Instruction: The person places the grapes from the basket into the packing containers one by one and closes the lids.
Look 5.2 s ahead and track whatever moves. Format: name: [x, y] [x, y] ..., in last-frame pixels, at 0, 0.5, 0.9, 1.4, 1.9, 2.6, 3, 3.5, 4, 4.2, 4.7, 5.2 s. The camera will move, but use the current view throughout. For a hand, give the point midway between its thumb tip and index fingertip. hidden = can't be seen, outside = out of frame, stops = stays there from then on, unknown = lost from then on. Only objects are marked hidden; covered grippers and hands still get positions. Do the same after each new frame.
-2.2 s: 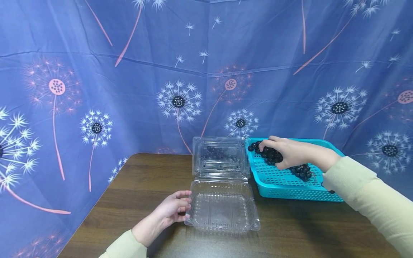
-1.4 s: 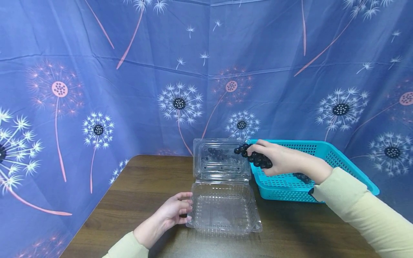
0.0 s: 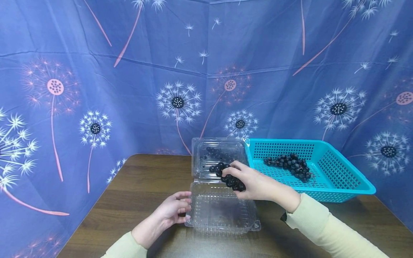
small bunch of glossy black grapes: [228, 176] [221, 186] [216, 194] [212, 203] [210, 210] [210, 210] [211, 211] stops
right hand: [233, 186] [224, 195] [219, 204] [215, 212] [212, 219] [212, 219] [215, 218] [221, 213] [228, 203] [231, 199] [242, 184] [253, 174]

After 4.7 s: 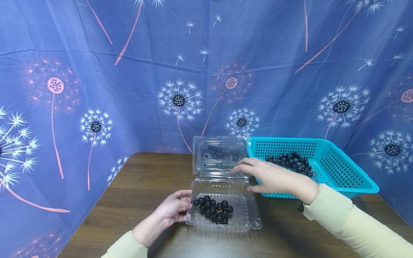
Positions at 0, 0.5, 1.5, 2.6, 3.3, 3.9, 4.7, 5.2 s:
right hand: [244, 183] [255, 173] [277, 155] [287, 148] [290, 149] [291, 156] [289, 165] [292, 166]

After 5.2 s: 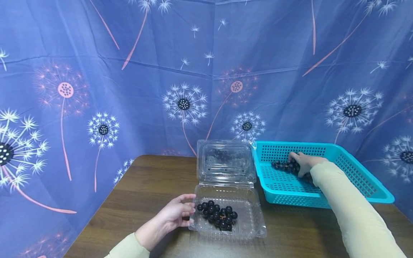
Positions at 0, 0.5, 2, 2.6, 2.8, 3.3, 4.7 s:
large bunch of dusky purple grapes: [296, 169] [296, 170] [300, 166] [303, 163] [306, 162] stops
right hand: [299, 171] [301, 169] [303, 163] [306, 157] [308, 156] [312, 156] [317, 153]

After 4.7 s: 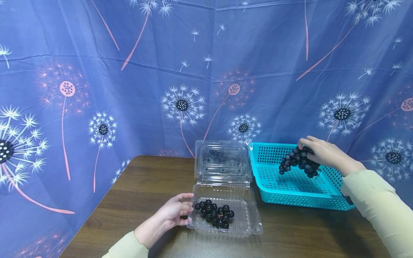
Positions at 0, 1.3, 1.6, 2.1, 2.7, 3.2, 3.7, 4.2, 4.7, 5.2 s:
large bunch of dusky purple grapes: [300, 161] [286, 154] [284, 154] [278, 154] [272, 155] [265, 161] [256, 170] [247, 183] [238, 191] [232, 202]
right hand: [309, 153] [296, 147] [294, 146] [291, 145] [286, 146] [280, 152] [272, 163] [264, 177] [255, 187] [246, 196]

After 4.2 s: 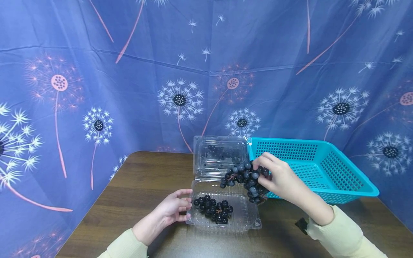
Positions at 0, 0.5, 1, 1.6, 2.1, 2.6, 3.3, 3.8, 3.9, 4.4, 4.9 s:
large bunch of dusky purple grapes: [246, 180] [237, 188] [231, 199] [229, 201] [229, 203] [231, 204] stops
left hand: [195, 200] [195, 200] [195, 200] [195, 200] [195, 200] [195, 200] [195, 200] [193, 196] [193, 195] [193, 184] [191, 170]
right hand: [263, 174] [254, 183] [246, 193] [245, 194] [244, 195] [241, 195] [240, 195] [245, 196] [246, 197] [253, 202] [259, 205]

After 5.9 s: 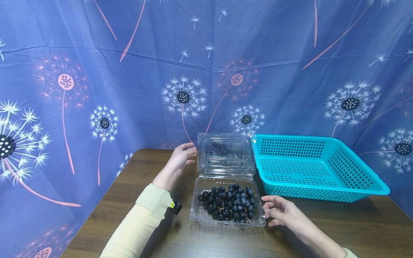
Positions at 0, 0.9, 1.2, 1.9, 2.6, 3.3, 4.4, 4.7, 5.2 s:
clear plastic clamshell container: [226, 183] [226, 183] [227, 183] [226, 183] [226, 183] [226, 185] [226, 191] [225, 193] [227, 195]
left hand: [197, 147] [201, 136] [203, 135] [205, 135] [204, 138] [201, 145] [196, 167] [196, 173] [196, 184]
right hand: [268, 206] [268, 211] stops

